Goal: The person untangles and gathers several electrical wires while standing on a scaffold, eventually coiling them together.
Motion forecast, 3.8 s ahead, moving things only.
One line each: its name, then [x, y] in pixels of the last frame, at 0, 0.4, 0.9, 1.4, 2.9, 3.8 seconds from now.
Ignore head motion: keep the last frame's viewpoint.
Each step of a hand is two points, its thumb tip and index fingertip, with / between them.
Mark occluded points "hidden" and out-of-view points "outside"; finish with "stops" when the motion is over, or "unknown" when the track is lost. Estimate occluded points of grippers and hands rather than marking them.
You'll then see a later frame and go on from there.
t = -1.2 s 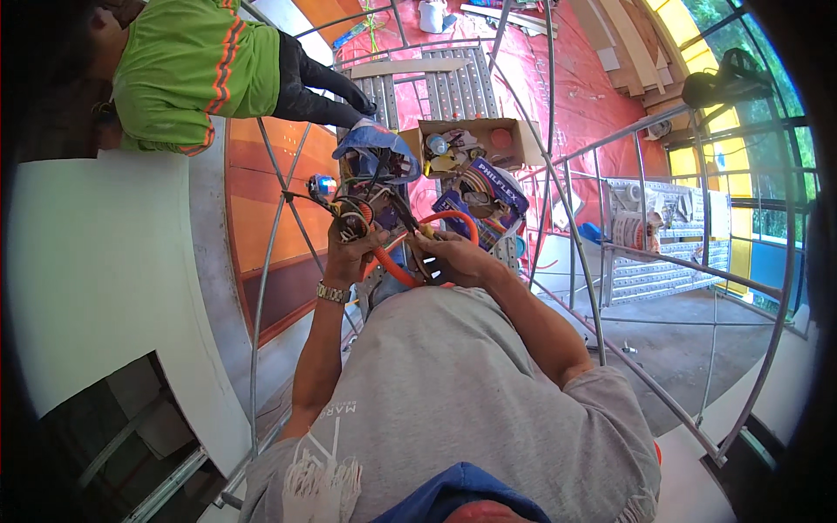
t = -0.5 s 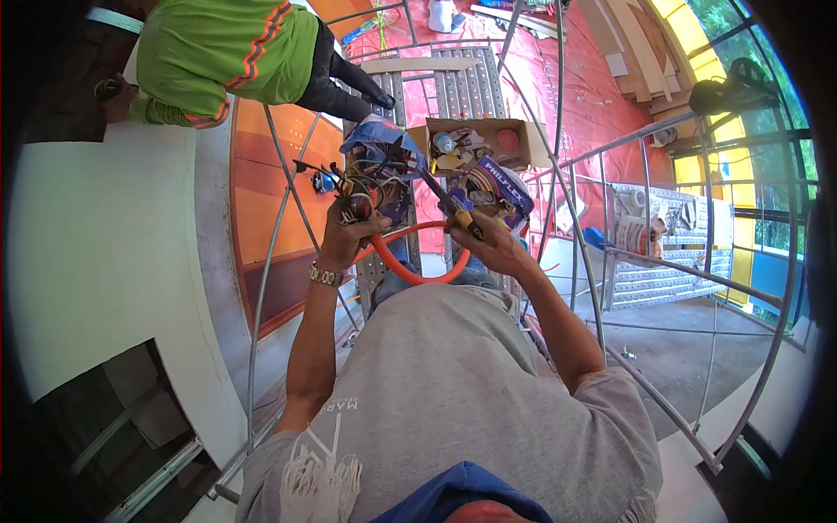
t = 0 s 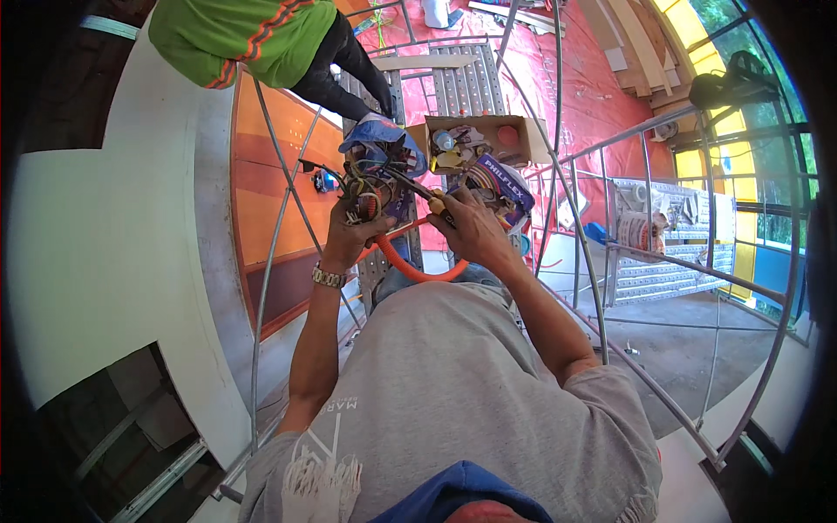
wire bundle with orange flexible conduit: [365, 205] [377, 205] [378, 212] [382, 225] [392, 228] [400, 231]
yellow-handled pliers: [426, 195] [426, 201] [422, 203] [419, 207] [425, 222] [435, 226]
left hand: [390, 217]/[378, 195] [394, 212]/[387, 189] [383, 224]/[379, 202] [388, 233]/[387, 209] [392, 243]/[393, 213] [389, 249]/[397, 214]
right hand: [434, 217]/[441, 203] [431, 221]/[438, 207] [435, 223]/[440, 206] [422, 225]/[422, 212] [417, 231]/[429, 224] [426, 229]/[432, 213]

